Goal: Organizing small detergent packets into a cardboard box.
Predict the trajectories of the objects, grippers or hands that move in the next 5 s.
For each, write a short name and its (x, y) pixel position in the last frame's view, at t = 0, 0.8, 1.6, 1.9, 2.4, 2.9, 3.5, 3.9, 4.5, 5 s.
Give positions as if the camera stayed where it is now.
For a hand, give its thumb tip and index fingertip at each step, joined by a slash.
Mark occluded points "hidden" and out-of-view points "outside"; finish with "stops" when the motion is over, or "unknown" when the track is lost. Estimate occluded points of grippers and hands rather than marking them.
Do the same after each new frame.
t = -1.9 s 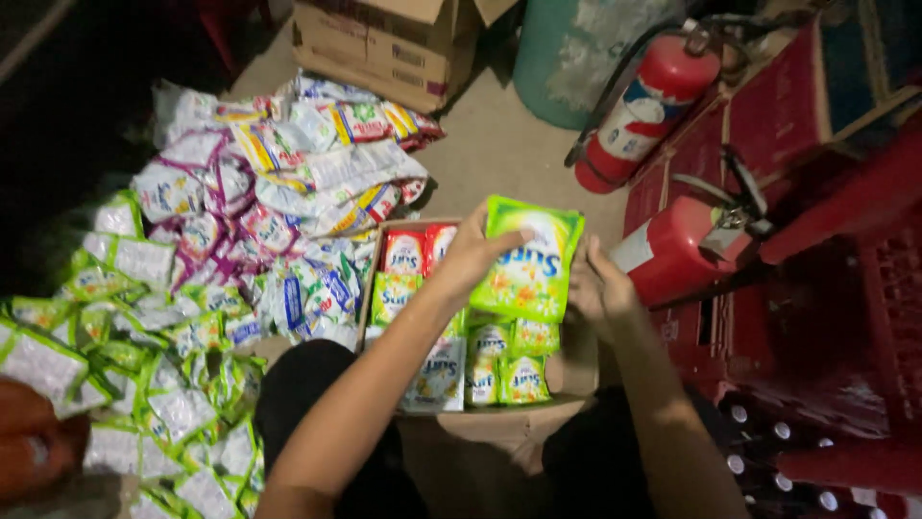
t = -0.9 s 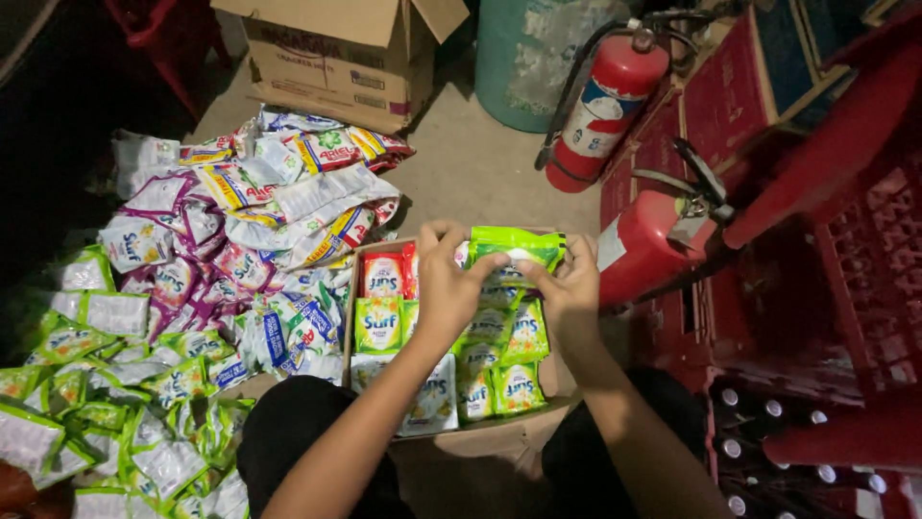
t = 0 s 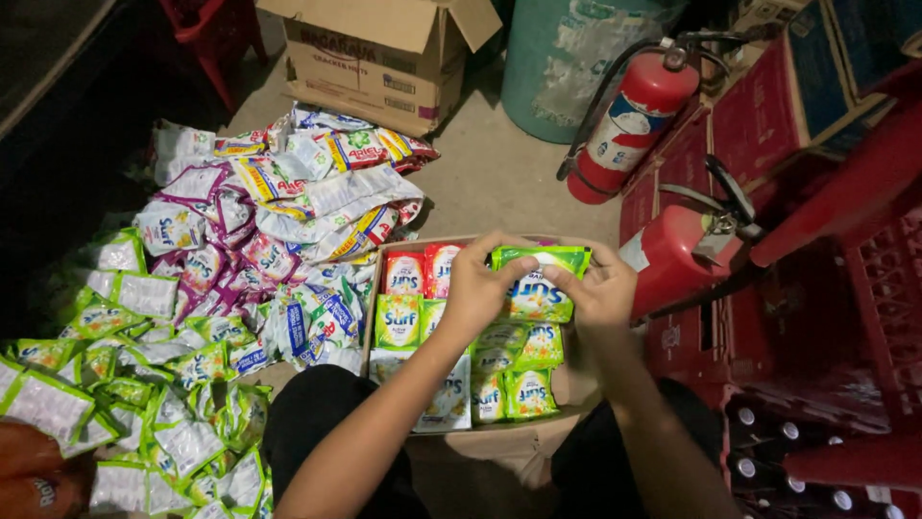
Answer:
strip of green Surf detergent packets: (539, 281) (539, 280) (534, 275) (559, 266) (560, 306) (550, 279) (540, 281) (528, 285) (532, 284) (541, 278)
left hand: (533, 263)/(530, 253) (536, 271)/(530, 250) (534, 271)/(530, 262) (478, 245)/(498, 254) (499, 262)/(514, 261) (538, 298)/(527, 257) (536, 290)/(517, 273) (524, 291)/(501, 285) (530, 276)/(507, 253) (526, 275)/(516, 233)
right hand: (550, 269)/(559, 245) (550, 272)/(557, 258) (537, 283)/(534, 267) (581, 250)/(581, 245) (592, 292)/(587, 277) (565, 280)/(573, 262) (551, 280)/(562, 264) (549, 293)/(553, 257) (554, 278)/(557, 249) (555, 278)/(571, 252)

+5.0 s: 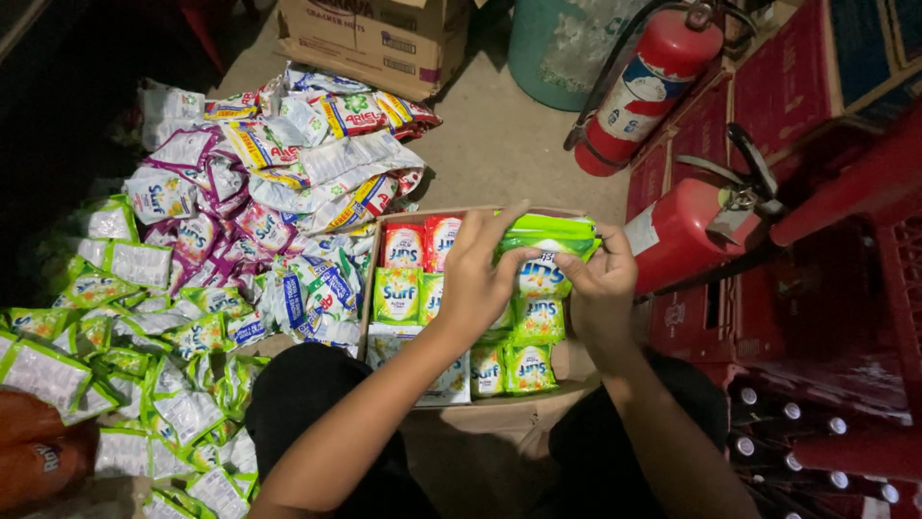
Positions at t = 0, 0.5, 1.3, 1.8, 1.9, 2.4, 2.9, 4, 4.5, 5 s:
strip of green Surf detergent packets: (546, 254) (541, 260) (535, 267) (562, 252) (568, 264) (515, 299) (547, 263) (521, 220) (521, 277) (538, 287)
left hand: (530, 251)/(521, 206) (527, 252)/(521, 223) (528, 255)/(510, 240) (476, 208)/(471, 207) (474, 217)/(499, 252) (497, 206)/(513, 201) (505, 215)/(520, 198) (475, 220)/(451, 199) (462, 229)/(495, 243) (498, 231)/(517, 257)
right hand: (560, 254)/(577, 227) (558, 258)/(562, 227) (539, 275)/(579, 226) (594, 246)/(608, 226) (598, 265)/(605, 246) (536, 350)/(533, 308) (569, 229)/(557, 227) (551, 221)/(536, 209) (542, 262)/(526, 256) (544, 286)/(531, 274)

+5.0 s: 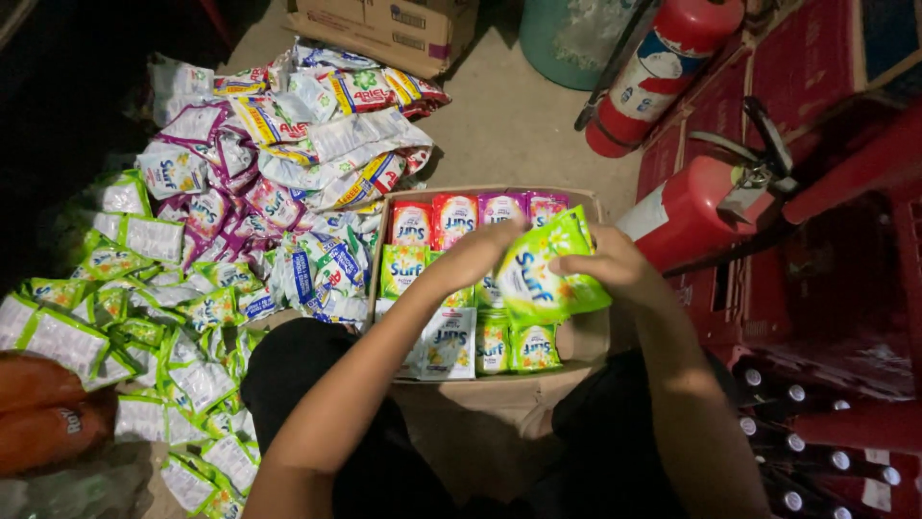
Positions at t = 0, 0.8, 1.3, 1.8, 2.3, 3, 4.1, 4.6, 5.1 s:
strip of green Surf detergent packets: (550, 270) (547, 250) (548, 243) (556, 237) (549, 264) (561, 247) (533, 248) (518, 322) (507, 367)
left hand: (510, 212)/(530, 240) (550, 248)/(523, 207) (555, 255)/(523, 200) (569, 279)/(527, 194) (566, 270)/(540, 218) (574, 290)/(542, 212) (545, 281)/(486, 176) (504, 277)/(504, 286) (502, 345)/(509, 355)
right hand: (556, 268)/(543, 256) (561, 234)/(568, 212) (558, 246)/(569, 224) (570, 262)/(573, 248) (580, 226)/(579, 232) (603, 248)/(592, 235) (614, 210)/(621, 174) (528, 285)/(508, 291) (510, 347)/(504, 360)

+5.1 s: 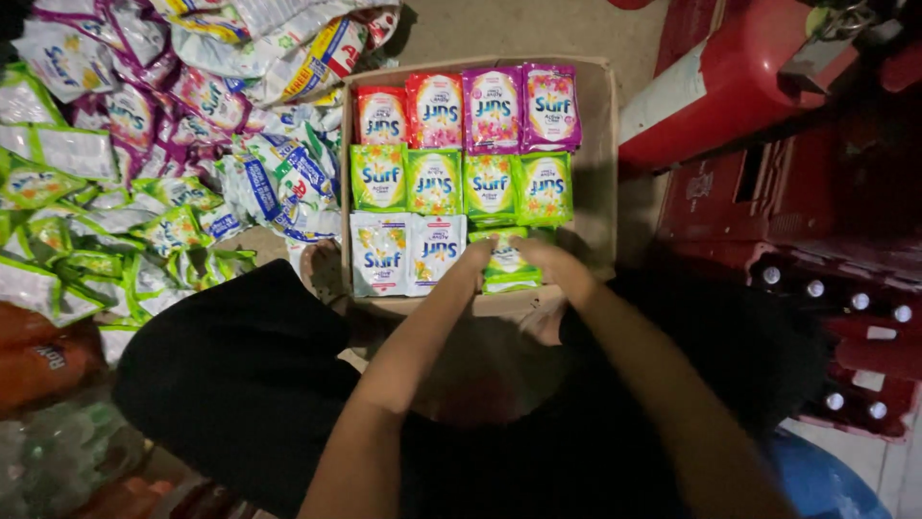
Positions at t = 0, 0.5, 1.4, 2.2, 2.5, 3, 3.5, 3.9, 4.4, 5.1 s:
strip of green Surf detergent packets: (506, 259) (495, 254) (486, 251) (502, 243) hidden hidden hidden hidden hidden (540, 274)
strip of green Surf detergent packets: hidden hidden hidden (231, 432) (231, 432) (231, 432) (261, 382) (115, 479) hidden (824, 129)
left hand: (500, 237)/(508, 247) (486, 263)/(480, 255) (511, 284)/(496, 280) (526, 300)/(513, 289) (550, 326)/(548, 294) (307, 376)/(297, 374) (310, 367)/(302, 363) (185, 411)/(175, 400) (190, 486)/(145, 515) (596, 149)/(578, 113)
right hand: (509, 239)/(502, 253) (501, 242)/(492, 250) (488, 252)/(475, 235) (490, 258)/(480, 225) (494, 157)/(492, 144) (265, 341)/(253, 363) (310, 359)/(310, 362) (234, 369)/(208, 371) outside/(148, 20) (699, 104)/(683, 60)

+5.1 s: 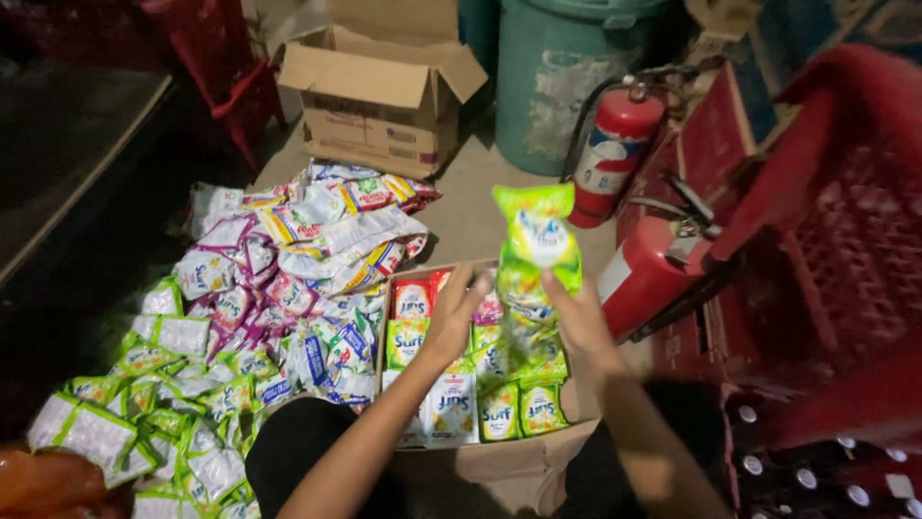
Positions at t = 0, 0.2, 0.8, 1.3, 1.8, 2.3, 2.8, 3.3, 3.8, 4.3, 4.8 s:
strip of green Surf detergent packets: (537, 259) (508, 280) (486, 277) (469, 270) (479, 259) (504, 264) (502, 244) (499, 256) (496, 255) (490, 255) (503, 268)
left hand: (491, 290)/(487, 279) (461, 269)/(491, 267) (497, 279)/(499, 282) (446, 249)/(463, 274) (457, 259)/(447, 230) (486, 275)/(499, 274) (482, 279)/(476, 240) (488, 277)/(478, 251) (477, 273)/(472, 243) (471, 275)/(481, 251) (482, 283)/(485, 252)
right hand: (547, 276)/(539, 259) (530, 302)/(515, 299) (528, 291)/(519, 308) (496, 347)/(492, 331) (525, 312)/(521, 305) (543, 292)/(532, 285) (536, 291)/(537, 289) (536, 292)/(539, 287) (532, 295)/(535, 290) (529, 304)/(531, 299) (540, 297)/(543, 294)

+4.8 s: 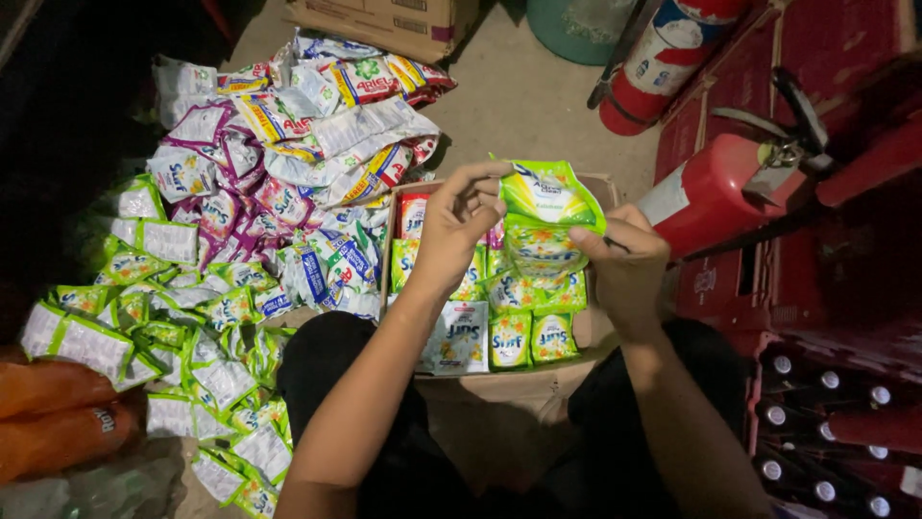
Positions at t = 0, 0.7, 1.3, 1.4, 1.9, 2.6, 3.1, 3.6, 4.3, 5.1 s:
strip of green Surf detergent packets: (549, 219) (560, 226) (558, 229) (558, 229) (567, 214) (560, 230) (555, 228) (555, 231) (511, 243) (533, 254)
left hand: (502, 212)/(508, 171) (482, 198)/(492, 176) (510, 217)/(506, 210) (510, 214)/(506, 206) (538, 221)/(529, 196) (531, 220)/(536, 192) (527, 216)/(534, 192) (521, 220)/(523, 210) (486, 189)/(521, 208) (541, 248)/(531, 225)
right hand: (575, 232)/(579, 226) (586, 217)/(590, 210) (574, 230)/(578, 229) (575, 232)/(577, 227) (589, 215)/(589, 204) (582, 224)/(586, 197) (590, 221)/(587, 209) (591, 219)/(597, 208) (552, 283)/(532, 270) (561, 230)/(554, 222)

